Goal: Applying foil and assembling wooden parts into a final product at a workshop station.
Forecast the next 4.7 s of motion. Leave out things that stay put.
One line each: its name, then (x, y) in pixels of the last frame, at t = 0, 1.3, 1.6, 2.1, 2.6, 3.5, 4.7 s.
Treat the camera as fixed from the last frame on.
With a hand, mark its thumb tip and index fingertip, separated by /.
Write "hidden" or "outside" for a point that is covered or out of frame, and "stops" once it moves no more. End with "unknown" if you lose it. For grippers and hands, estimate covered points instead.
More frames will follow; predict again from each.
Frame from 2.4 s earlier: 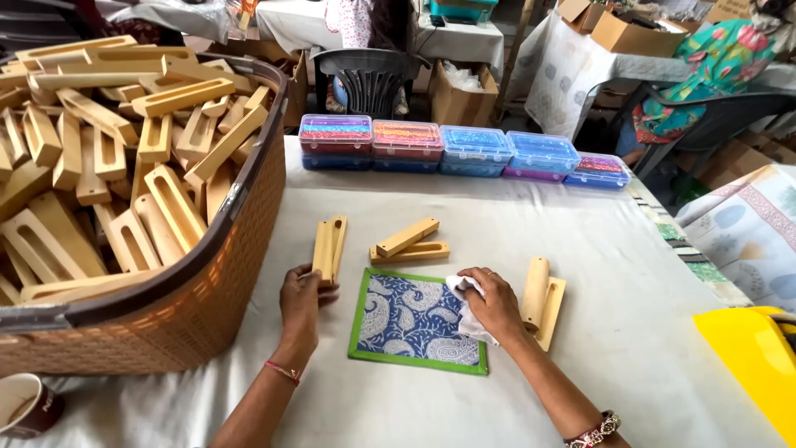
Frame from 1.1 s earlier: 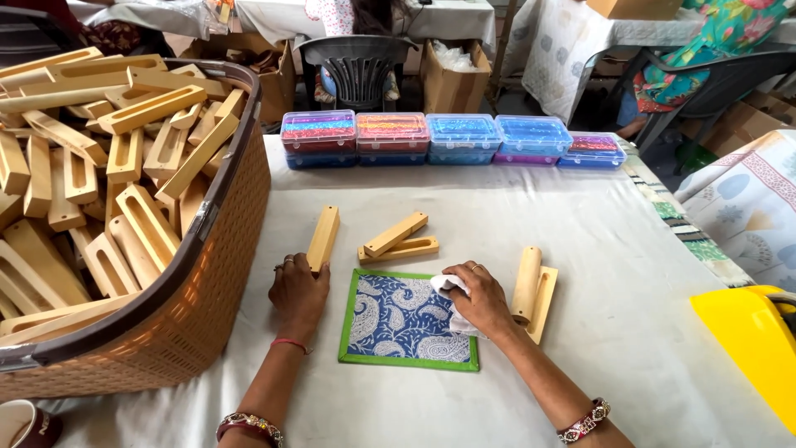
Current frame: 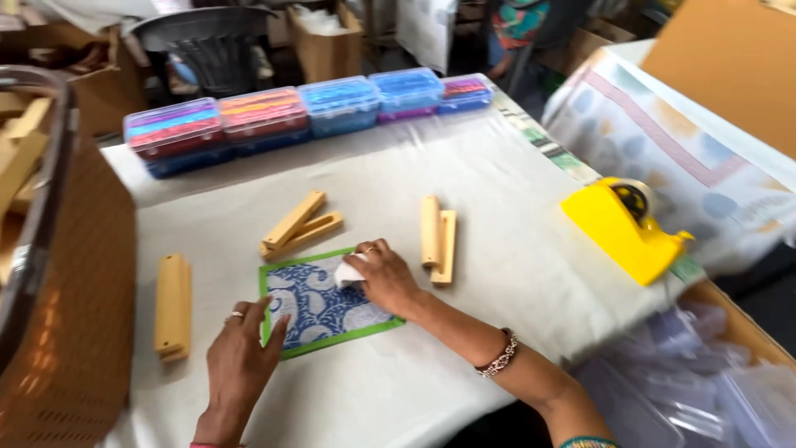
pair of slotted wooden blocks: (437, 239) (437, 239) (437, 239) (386, 230) (321, 308) (312, 314) (313, 320)
white cloth: (354, 273) (544, 266) (550, 257) stops
left hand: (288, 319)/(268, 300) (295, 345)/(286, 332) (289, 338)/(282, 322) (292, 333)/(284, 310) (299, 339)/(279, 305) (289, 337)/(274, 300) (290, 340)/(284, 311)
right hand: (366, 283)/(346, 260) (520, 265)/(528, 246) (457, 234)/(478, 216) (399, 249)/(399, 207) (348, 317)/(339, 276) (340, 321)/(331, 295) (339, 334)/(325, 309)

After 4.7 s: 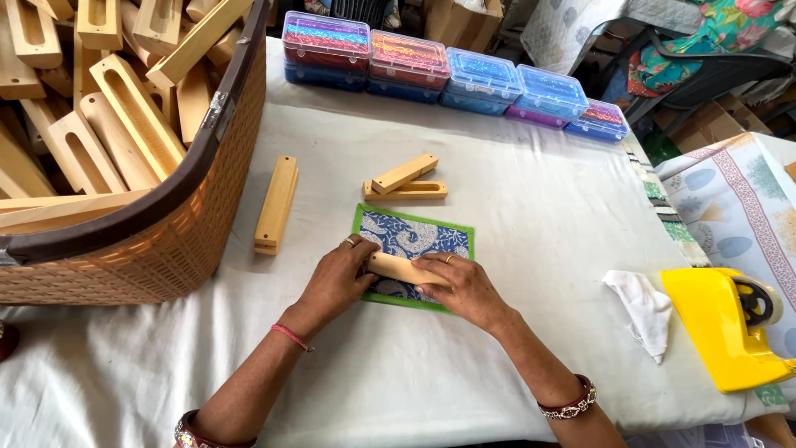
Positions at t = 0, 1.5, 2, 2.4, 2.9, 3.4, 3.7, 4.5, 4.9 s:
pair of slotted wooden blocks: (405, 180) (346, 157) stops
pair of slotted wooden blocks: (407, 269) (412, 277) (420, 277) (419, 273) (406, 245) (408, 249) (407, 247) (410, 240) (410, 239)
left hand: (374, 278)/(377, 250) (371, 279)/(376, 257) (373, 278)/(375, 256) (374, 278)/(376, 252) (361, 261)/(355, 218) (364, 259)/(354, 221) stops
right hand: (418, 291)/(413, 264) (362, 164)/(365, 147) (391, 193)/(390, 165) (447, 305)/(444, 264) (430, 262)/(427, 233) (435, 268)/(436, 231) (433, 268)/(436, 236) stops

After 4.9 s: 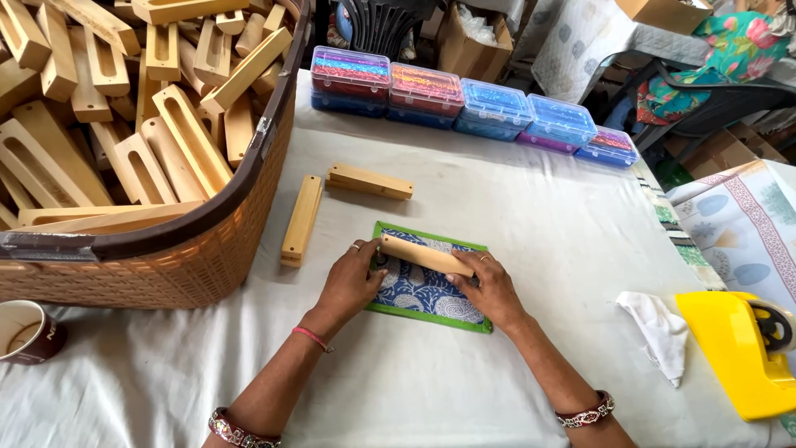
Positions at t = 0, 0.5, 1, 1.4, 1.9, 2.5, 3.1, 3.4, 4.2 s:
left hand: (385, 272)/(378, 238) (385, 272)/(378, 239) (386, 274)/(379, 243) (388, 280)/(381, 244) outside outside outside outside outside
right hand: (447, 279)/(454, 251) (451, 268)/(458, 243) (446, 276)/(460, 238) (448, 273)/(467, 236) (416, 309)/(413, 286) (416, 302)/(412, 286) (416, 305)/(410, 291) stops

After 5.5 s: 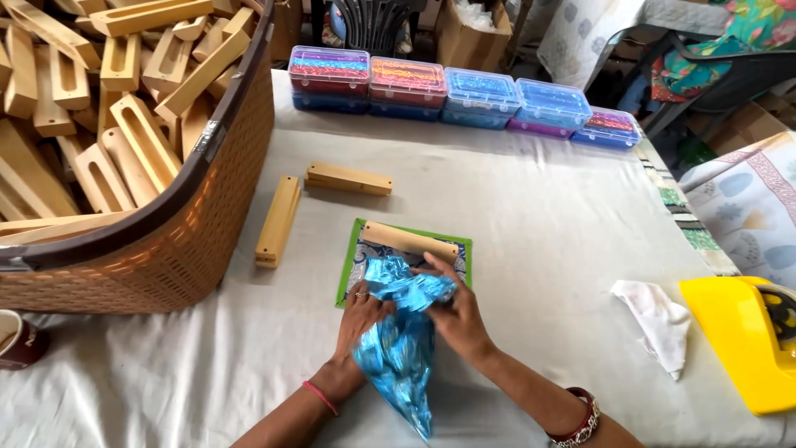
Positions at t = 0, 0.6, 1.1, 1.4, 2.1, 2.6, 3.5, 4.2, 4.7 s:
blue and silver foil sheet: (400, 330) (422, 296) (387, 327) (379, 329) (373, 333) (393, 349) (427, 261) (367, 310) (399, 353)
left hand: (398, 319)/(399, 298) (393, 312)/(393, 290) (333, 282)/(337, 273) (327, 282)/(331, 272) (313, 278)/(313, 269) (345, 292)/(352, 271) (467, 403)/(437, 326) (334, 275)/(332, 261) (368, 299)/(376, 296)
right hand: (417, 309)/(427, 255) (444, 270)/(433, 262) (466, 264)/(474, 242) (390, 353)/(379, 322) (397, 376)/(394, 358) (412, 329)/(412, 279) (482, 248)/(493, 228) (429, 293)/(428, 274) (435, 284)/(434, 257)

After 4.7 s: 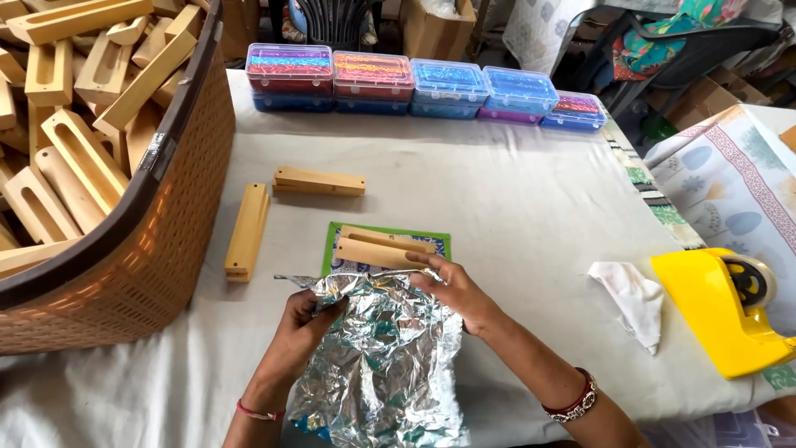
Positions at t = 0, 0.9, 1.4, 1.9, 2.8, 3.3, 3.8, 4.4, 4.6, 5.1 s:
blue and silver foil sheet: (379, 358) (396, 348) (394, 355) (386, 381) (347, 348) (341, 356) (397, 334) (378, 337) (378, 335) (386, 329)
left hand: (343, 305)/(352, 301) (362, 307)/(354, 325) (371, 338)/(378, 333) (347, 333)/(373, 313) (314, 291)/(312, 266) (324, 302)/(320, 273) (307, 306)/(318, 270) (299, 296)/(312, 287) (288, 299)/(311, 290) (292, 307)/(321, 294)
right hand: (411, 285)/(409, 256) (442, 258)/(437, 239) (419, 287)/(398, 297) (416, 300)/(408, 282) (401, 334)/(392, 280) (391, 349)/(380, 324) (421, 269)/(422, 251) (434, 271)/(421, 274) (435, 268)/(420, 269) (433, 263)/(429, 256)

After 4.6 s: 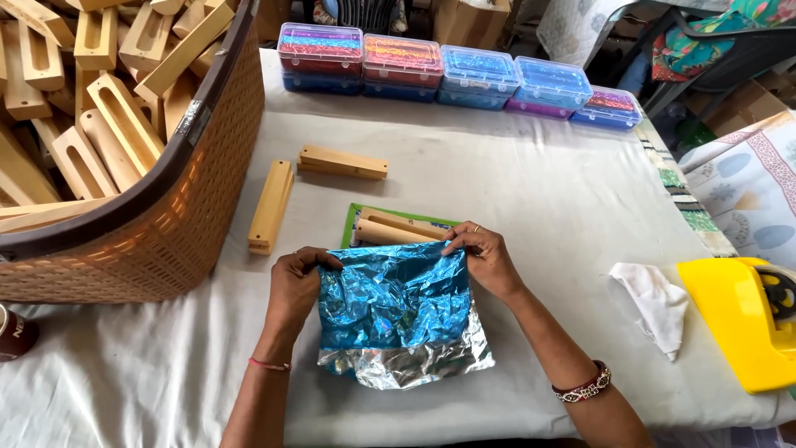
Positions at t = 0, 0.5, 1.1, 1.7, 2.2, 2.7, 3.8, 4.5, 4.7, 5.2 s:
pair of slotted wooden blocks: (403, 229) (403, 229) (403, 229) (403, 229) (403, 229) (403, 229) (403, 229) (522, 226) (528, 234) (537, 241)
blue and silver foil sheet: (400, 314) (409, 308) (401, 319) (402, 321) (402, 321) (399, 321) (411, 312) (409, 313) (410, 313) (423, 307)
left hand: (316, 272)/(338, 264) (320, 280)/(348, 269) (337, 279)/(354, 272) (320, 266)/(333, 246) (314, 248)/(317, 232) (390, 297)/(379, 256) (397, 299)/(384, 253) (395, 299)/(385, 253) (395, 300)/(385, 253) (396, 274)/(396, 233)
right hand: (460, 254)/(446, 253) (457, 249)/(455, 242) (399, 318)/(385, 281) (410, 320)/(393, 280) (398, 328)/(384, 285) (406, 333)/(395, 280) (471, 266)/(478, 241) (523, 243)/(533, 217) (522, 246)/(540, 220) (464, 261)/(470, 258)

